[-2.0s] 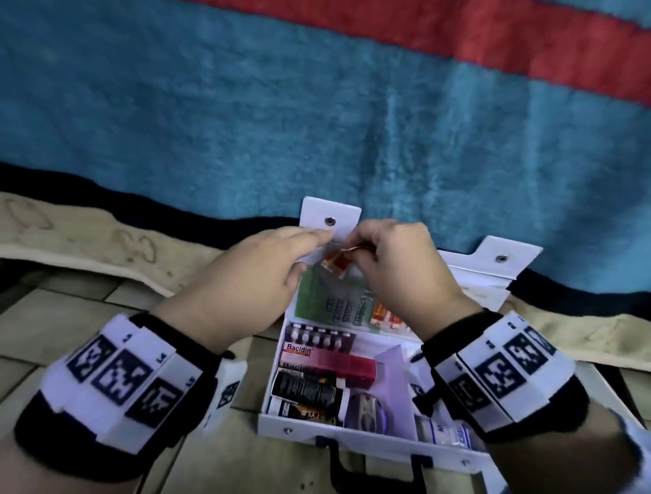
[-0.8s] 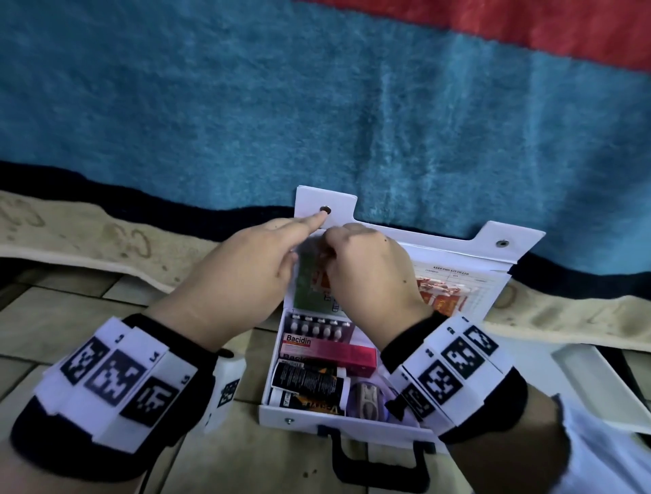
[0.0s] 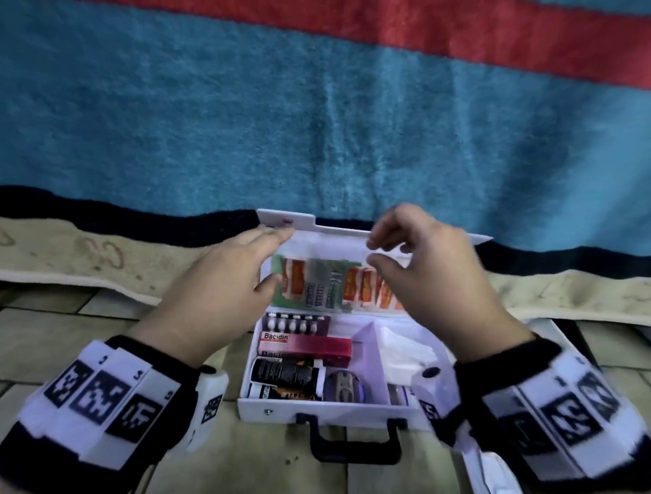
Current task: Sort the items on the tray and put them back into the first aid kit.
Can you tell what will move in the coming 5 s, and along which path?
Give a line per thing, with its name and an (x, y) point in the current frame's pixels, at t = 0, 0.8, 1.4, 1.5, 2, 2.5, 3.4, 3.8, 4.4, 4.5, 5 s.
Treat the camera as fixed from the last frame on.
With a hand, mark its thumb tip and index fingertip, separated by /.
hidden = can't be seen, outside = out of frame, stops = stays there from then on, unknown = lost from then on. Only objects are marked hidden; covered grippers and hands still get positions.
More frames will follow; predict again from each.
orange adhesive bandage: hidden outside outside outside (565, 417) (352, 246) (330, 253) (330, 265) (324, 271) stops
left hand: (282, 269)/(296, 217) (420, 419)/(427, 420) (392, 412)/(417, 422) (393, 407)/(417, 418) (319, 363)/(322, 369) (289, 276)/(310, 216) (286, 268)/(306, 216) (287, 269)/(308, 217) (286, 272)/(307, 219) stops
right hand: (370, 257)/(368, 240) (585, 492)/(575, 456) outside outside (547, 417)/(602, 460) (361, 244)/(351, 248) (331, 238)/(325, 240) (328, 270)/(327, 262) (342, 276)/(329, 280) (335, 269)/(319, 268) (337, 268)/(307, 255)

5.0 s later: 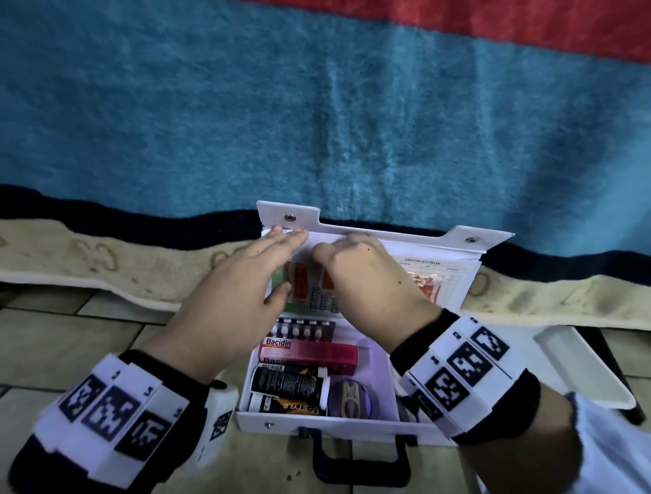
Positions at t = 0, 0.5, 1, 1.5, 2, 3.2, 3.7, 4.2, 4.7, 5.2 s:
orange adhesive bandage: (327, 280) (327, 284) (343, 293) stops
orange adhesive bandage: (593, 469) (593, 469) (593, 469) (593, 469) (586, 468) (637, 483) (425, 305) (435, 257) (441, 281) (439, 286)
left hand: (289, 280)/(310, 221) (290, 280)/(312, 221) (313, 292)/(326, 232) (383, 368)/(395, 351) (400, 410)/(412, 422) (397, 410)/(409, 427) (359, 322)/(358, 250) (341, 320)/(356, 270) stops
right hand: (341, 272)/(310, 257) (338, 270)/(314, 247) (371, 283)/(356, 269) outside/(623, 471) (615, 493)/(572, 421) (592, 447)/(608, 459) (432, 299)/(429, 303) (452, 245)/(447, 239) (452, 282)/(442, 277) (455, 271)/(430, 265)

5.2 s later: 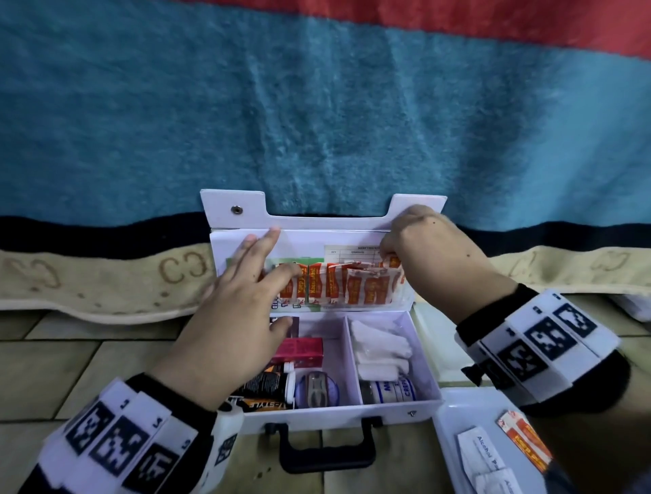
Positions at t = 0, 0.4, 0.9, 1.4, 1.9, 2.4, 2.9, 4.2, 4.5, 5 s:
orange adhesive bandage: (525, 440) (525, 440) (525, 440) (525, 440) (526, 437) (465, 351) (359, 229) (346, 264) (339, 268) (339, 268)
left hand: (296, 315)/(306, 263) (295, 316)/(307, 259) (304, 313)/(305, 250) (315, 350)/(313, 290) (309, 409)/(306, 423) (308, 393)/(307, 410) (296, 393)/(302, 403) (302, 391)/(305, 400) (303, 396)/(298, 409) (306, 396)/(302, 411)
right hand: (404, 255)/(382, 251) (402, 267)/(380, 264) (425, 267)/(380, 248) (545, 373)/(539, 378) (530, 447)/(551, 447) (464, 344)/(483, 371) (369, 231)/(366, 233) (351, 265)/(342, 267) (438, 307)/(421, 307) outside/(495, 452)

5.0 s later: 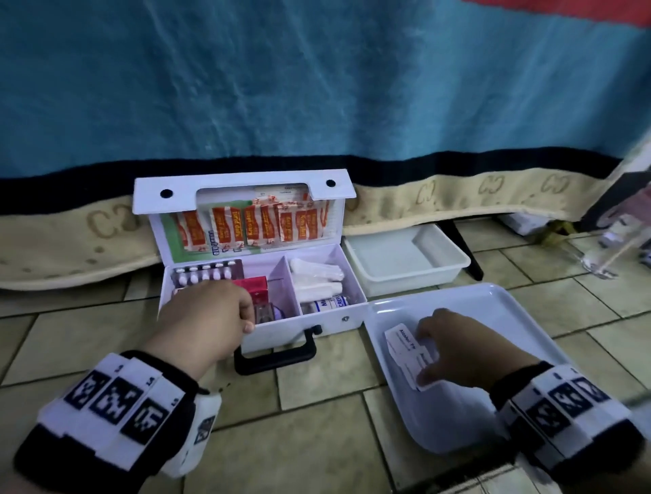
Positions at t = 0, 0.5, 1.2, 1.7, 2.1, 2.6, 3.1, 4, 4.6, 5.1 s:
white alcohol pad packet: (418, 368) (427, 347) (271, 180) (255, 204) (260, 187) (264, 173) (254, 203) (260, 222) stops
white alcohol pad packet: (401, 340) (401, 340) (401, 340) (401, 340) (401, 340) (401, 340) (401, 340) (401, 340) (401, 340) (397, 327)
left hand: (252, 317)/(249, 326) (248, 312)/(249, 322) (241, 313)/(248, 320) (246, 317)/(250, 314) (248, 316)/(250, 313) (247, 315)/(250, 315) (247, 319)/(251, 317) (244, 312)/(252, 316) (249, 314)/(247, 325) (250, 311)/(248, 323)
right hand: (414, 383)/(413, 337) (435, 353)/(445, 341) (274, 172)/(270, 171) (257, 194)/(253, 194) (259, 179)/(260, 177) (264, 165)/(268, 166) (253, 198)/(254, 197) (271, 199)/(261, 199) (407, 345)/(402, 318) (410, 331)/(407, 341)

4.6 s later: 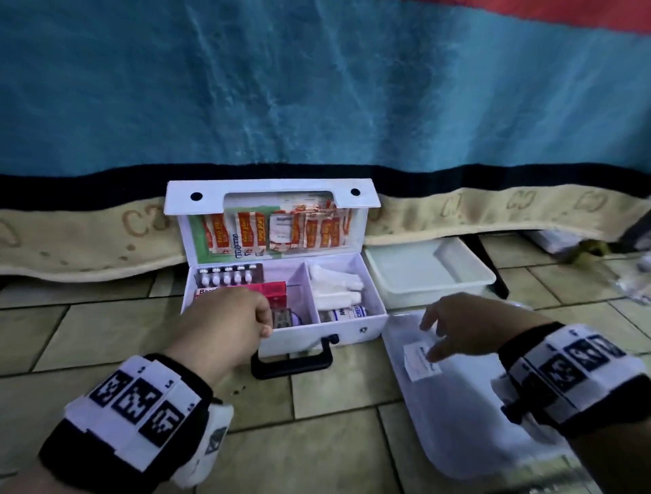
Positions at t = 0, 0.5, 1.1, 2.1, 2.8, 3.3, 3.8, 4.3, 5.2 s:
white alcohol pad packet: (421, 361) (416, 342) (313, 179) (320, 200) (325, 193) (331, 192) (333, 202) (324, 203) hidden
left hand: (268, 318)/(266, 330) (269, 316)/(266, 328) (265, 319)/(264, 326) (268, 318)/(269, 318) (269, 318)/(270, 323) (269, 320)/(269, 321) (270, 320)/(269, 320) (270, 317)/(271, 319) (232, 268)/(207, 219)
right hand: (426, 362)/(421, 333) (430, 347)/(426, 357) (317, 177)/(313, 180) (325, 194)/(316, 194) (327, 186)/(326, 188) (334, 182)/(327, 188) (336, 197)/(329, 202) (327, 200)/(319, 202) (357, 201)/(354, 197)

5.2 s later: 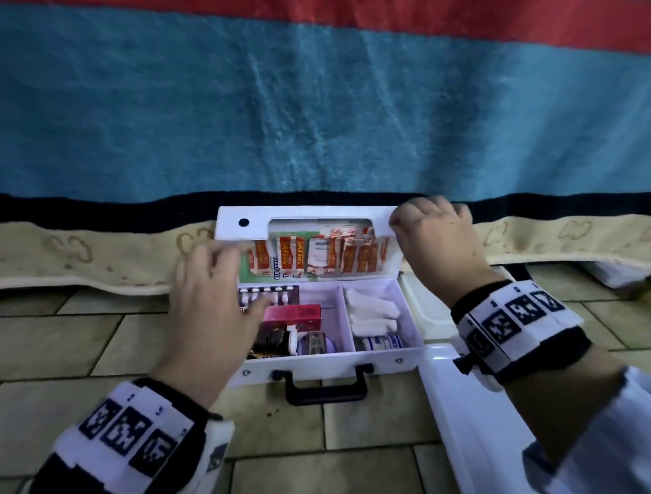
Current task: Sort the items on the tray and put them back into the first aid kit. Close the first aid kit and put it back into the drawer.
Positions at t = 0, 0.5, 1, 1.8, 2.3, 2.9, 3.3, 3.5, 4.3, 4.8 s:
white first aid kit: (313, 293) (324, 319) (321, 333) (324, 331) (335, 325) stops
white plastic container: (432, 308) (432, 308) (432, 308) (432, 308) (432, 308) (472, 296) (476, 299) (483, 305) (496, 315) (481, 316)
clear plastic lid: hidden hidden hidden hidden hidden hidden (504, 332) (519, 334) (578, 298) (500, 310)
left hand: (273, 293)/(253, 245) (229, 279)/(251, 274) (259, 380)/(287, 331) (298, 371)/(282, 329) (470, 321)/(470, 316) (455, 299)/(472, 294) (451, 297)/(470, 290) (455, 299)/(477, 294) (473, 345)/(486, 343) (456, 313)/(444, 293)
right hand: (396, 228)/(394, 224) (422, 282)/(409, 274) (408, 388)/(390, 348) (415, 357)/(400, 335) (548, 332)/(534, 336) (577, 332)/(566, 326) (576, 322)/(578, 324) (588, 336)/(600, 338) outside (532, 280)/(549, 289)

